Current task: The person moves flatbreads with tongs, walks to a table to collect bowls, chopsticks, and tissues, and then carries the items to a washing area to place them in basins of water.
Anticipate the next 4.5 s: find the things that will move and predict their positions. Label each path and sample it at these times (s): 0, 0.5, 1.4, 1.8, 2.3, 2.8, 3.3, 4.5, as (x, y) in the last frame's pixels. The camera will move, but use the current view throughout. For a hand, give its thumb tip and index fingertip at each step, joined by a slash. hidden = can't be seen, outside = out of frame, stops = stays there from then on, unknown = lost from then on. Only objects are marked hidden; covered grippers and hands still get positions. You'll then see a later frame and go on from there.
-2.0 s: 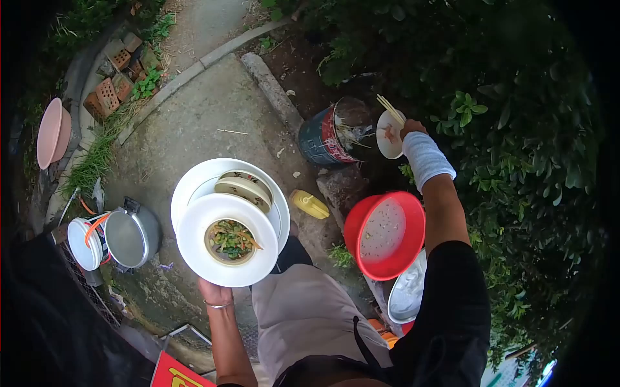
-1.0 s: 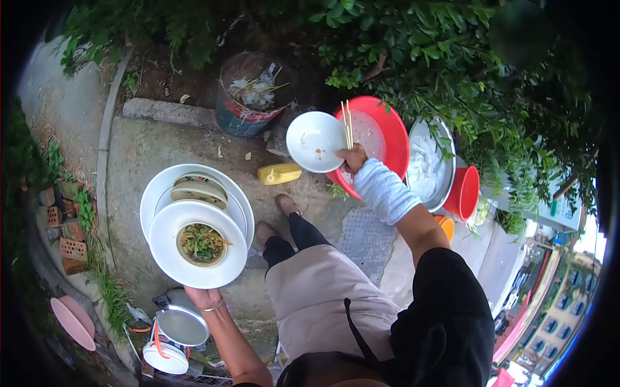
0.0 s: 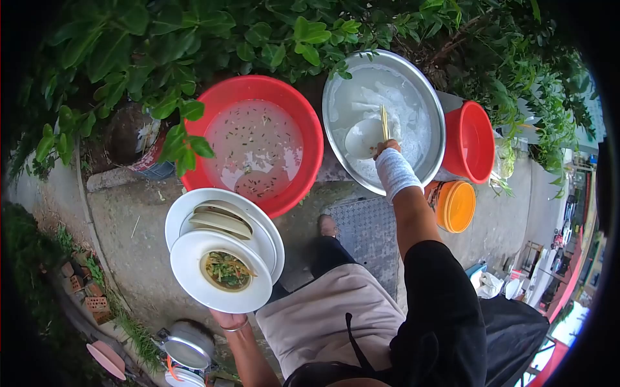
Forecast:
white bowl: (366, 139) (374, 116) (378, 154) stops
bunch of wooden chopsticks: (385, 125) (404, 111) (416, 134) (225, 242) (146, 256) (63, 161) (97, 130) (429, 161)
small yellow sauce dish: (227, 270) (271, 254) (262, 236) (215, 250) (165, 271) (78, 171) (109, 129) (413, 174)
stack of white plates and bowls: (225, 246) (270, 229) (256, 214) (214, 223) (180, 239) (163, 243) (144, 249) (342, 203)
left hand: (207, 288)/(211, 269) (249, 274)/(253, 256) (238, 260)/(235, 248) (203, 274)/(196, 264) (170, 287)/(165, 275) (151, 283)/(148, 275) (134, 284)/(131, 278) (320, 233)/(317, 216)
right hand: (378, 148)/(380, 149) (392, 127)/(390, 129) (406, 152)/(405, 155) (224, 257)/(222, 247) (153, 250)/(156, 245) (71, 161)/(73, 150) (101, 124)/(102, 112) (421, 179)/(427, 181)

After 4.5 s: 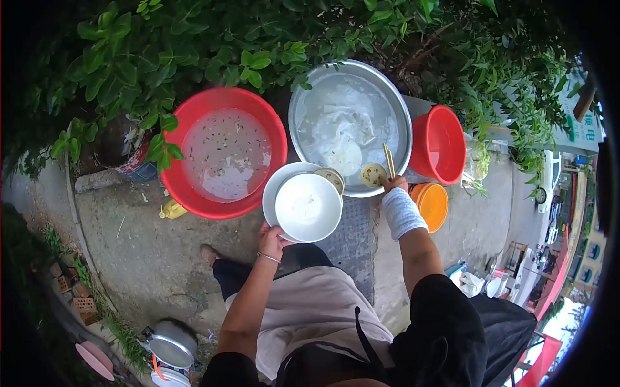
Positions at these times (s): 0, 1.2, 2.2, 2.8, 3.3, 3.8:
bunch of wooden chopsticks: (389, 163) (418, 143) hidden hidden hidden hidden
stack of white plates and bowls: (303, 201) (381, 127) (381, 127) (381, 127) (381, 127) hidden
left hand: (281, 227)/(280, 213) (388, 189)/(381, 179) (167, 332)/(166, 325) (358, 266)/(356, 256) (421, 220)/(419, 206) (515, 253)/(515, 253)
right hand: (382, 180)/(389, 181) (408, 154)/(409, 159) (271, 288)/(269, 281) (363, 368)/(361, 367) (435, 337)/(434, 335) (449, 304)/(449, 303)

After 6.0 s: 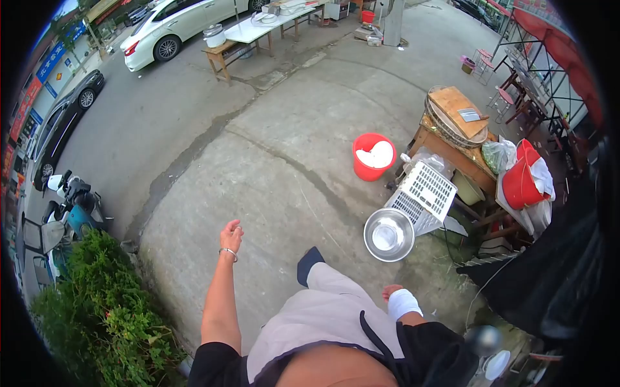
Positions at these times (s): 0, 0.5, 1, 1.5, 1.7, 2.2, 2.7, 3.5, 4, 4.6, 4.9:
left hand: (240, 234)/(240, 227) (234, 218)/(236, 223) (315, 50)/(316, 50) (312, 67)/(312, 70) (331, 50)/(331, 53) (415, 29)/(416, 30) (405, 30)/(403, 31) (431, 24)/(432, 24) (437, 21)/(436, 22) (457, 25)/(456, 26) (456, 24)/(456, 25)
right hand: (387, 287)/(384, 287) (372, 172)/(371, 173) (374, 140)/(372, 141) (401, 75)/(400, 75) (411, 78)/(410, 79) (429, 75)/(428, 76) (453, 51)/(453, 51) (460, 43)/(459, 44) (463, 40)/(463, 40) (476, 39)/(476, 39) (483, 40)/(482, 40)

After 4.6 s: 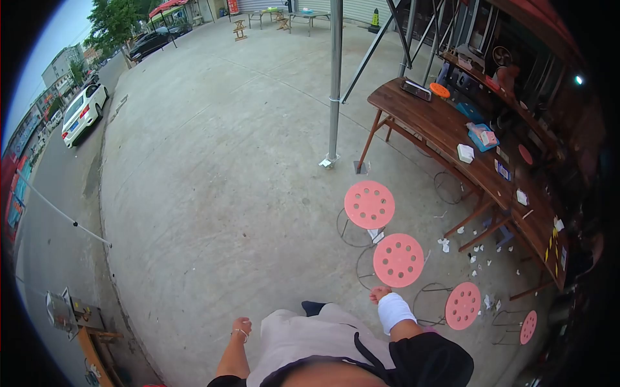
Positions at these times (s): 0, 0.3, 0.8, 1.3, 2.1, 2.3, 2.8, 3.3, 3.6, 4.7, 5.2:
rectangular metal tray: (416, 90) (416, 90) (416, 90) (416, 91) (399, 91) (398, 97) (363, 135) (311, 93) (294, 81) (242, 26) (236, 21)
left hand: (249, 322)/(250, 320) (223, 292)/(226, 294) (255, 129)/(257, 128) (259, 139)/(260, 145) (258, 105)/(259, 108) (248, 111)/(248, 114) (243, 108)/(245, 110) (256, 75)/(259, 76) (239, 70)/(240, 71) (237, 27)/(238, 29) (233, 21)/(233, 23)
right hand: (373, 291)/(371, 291) (355, 221)/(354, 221) (384, 123)/(383, 122) (404, 88)/(410, 91) (389, 93)/(395, 95) (387, 99)/(391, 104) (350, 138)/(346, 139) (291, 115)/(289, 116) (289, 82)/(288, 83) (248, 25)/(248, 27) (268, 34)/(268, 34)

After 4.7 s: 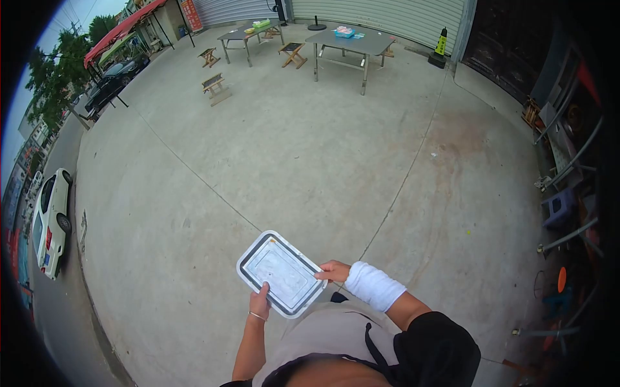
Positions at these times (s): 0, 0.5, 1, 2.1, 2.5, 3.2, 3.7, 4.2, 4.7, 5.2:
rectangular metal tray: (282, 274) (208, 122) (220, 88) (234, 30) (218, 39) (230, 22) (233, 18) (235, 12) (249, 15) (286, 14)
yellow patterned bowl: (249, 31) (249, 31) (249, 31) (249, 31) (249, 31) (249, 31) (238, 24) (230, 18) (249, 25) (287, 30)
pair of wooden chopsticks: hidden hidden hidden (250, 30) (250, 30) (250, 30) (241, 26) (233, 20) (249, 30) (285, 25)
left hand: (266, 285)/(270, 283) (202, 150)/(205, 154) (214, 109)/(216, 113) (230, 43)/(230, 46) (214, 51)/(214, 54) (230, 31)/(230, 34) (237, 27)/(237, 30) (239, 24)/(239, 27) (257, 30)/(256, 34) (294, 33)/(292, 39)
right hand: (318, 275)/(313, 277) (344, 197)/(345, 201) (300, 105)/(300, 106) (273, 37)/(273, 38) (255, 27)/(255, 28) (254, 33)/(255, 33) (243, 25)/(242, 26) (231, 19)/(229, 21) (242, 26)/(240, 28) (277, 25)/(274, 26)

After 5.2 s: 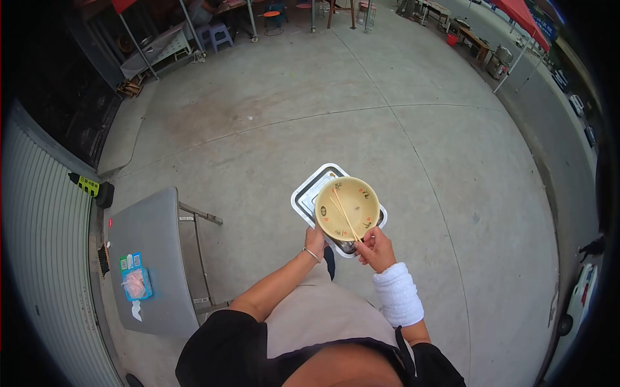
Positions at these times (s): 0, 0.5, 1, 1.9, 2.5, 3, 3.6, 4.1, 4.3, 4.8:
rectangular metal tray: (338, 210) (361, 86) (344, 36) (379, 4) outside outside stops
yellow patterned bowl: (347, 208) (369, 70) (355, 19) outside outside outside stops
pair of wooden chopsticks: (347, 217) (396, 65) (416, 39) (416, 20) (433, 37) (412, 4) (417, 19) outside (410, 2) (418, 7)
left hand: (322, 217)/(329, 220) (351, 88)/(355, 92) (338, 34)/(340, 37) (376, 2)/(375, 4) outside outside stops
right hand: (359, 242)/(368, 240) (406, 76)/(403, 76) (419, 43)/(416, 44) (415, 22)/(414, 23) (430, 39)/(429, 39) (412, 5)/(411, 5) (414, 21)/(414, 21) outside (409, 3)/(409, 3) (417, 8)/(416, 8)

